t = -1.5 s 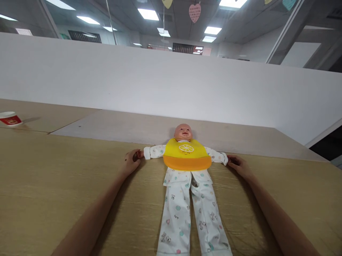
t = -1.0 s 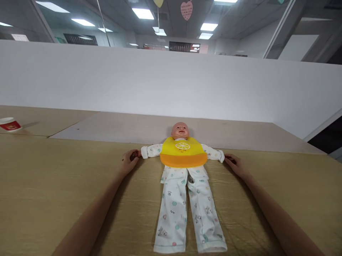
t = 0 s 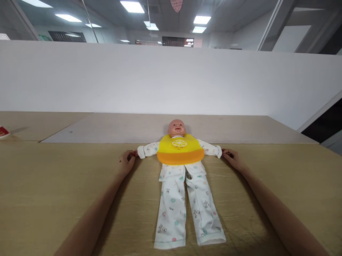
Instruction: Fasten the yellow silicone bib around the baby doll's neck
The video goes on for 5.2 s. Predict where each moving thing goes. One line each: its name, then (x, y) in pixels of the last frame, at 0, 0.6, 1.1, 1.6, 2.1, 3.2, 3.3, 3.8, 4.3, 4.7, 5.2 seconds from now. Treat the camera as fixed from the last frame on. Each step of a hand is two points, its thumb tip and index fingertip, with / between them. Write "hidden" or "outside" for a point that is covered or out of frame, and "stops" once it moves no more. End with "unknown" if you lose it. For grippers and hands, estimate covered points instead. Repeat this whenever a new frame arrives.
left hand: (134, 157)/(135, 155) (133, 157)/(134, 154) (132, 157)/(134, 154) (131, 157)/(133, 155) (131, 157)/(133, 155) (129, 156)/(125, 162) (128, 157)/(126, 163) (126, 156)/(122, 162) (125, 156)/(121, 162) (145, 165)/(141, 172) (161, 182)/(159, 180)
right hand: (222, 153)/(223, 156) (224, 154)/(223, 156) (222, 156)/(223, 157) (223, 155)/(224, 156) (223, 154)/(224, 156) (233, 154)/(231, 155) (233, 154)/(231, 155) (233, 154)/(230, 156) (235, 153)/(231, 154) (212, 176)/(213, 176) (206, 174)/(208, 175)

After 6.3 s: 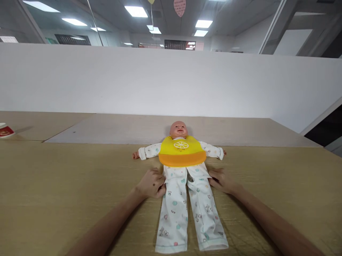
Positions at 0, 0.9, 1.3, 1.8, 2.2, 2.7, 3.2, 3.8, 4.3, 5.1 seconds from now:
left hand: (162, 184)/(160, 188) (165, 179)/(161, 179) (165, 180)/(163, 181) (164, 182)/(163, 184) (164, 183)/(165, 183) (153, 171)/(152, 176) (148, 164)/(146, 167) stops
right hand: (209, 177)/(212, 183) (208, 174)/(212, 175) (207, 176)/(210, 178) (208, 176)/(211, 180) (208, 176)/(210, 179) (215, 172)/(220, 177) (237, 154)/(240, 160) (231, 156)/(234, 161) stops

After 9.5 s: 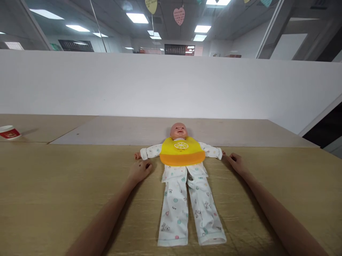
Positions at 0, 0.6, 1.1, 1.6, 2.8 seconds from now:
right hand: (225, 155)/(230, 162) (225, 154)/(231, 161) (164, 254)/outside (165, 253)/(167, 255) (231, 150)/(231, 154)

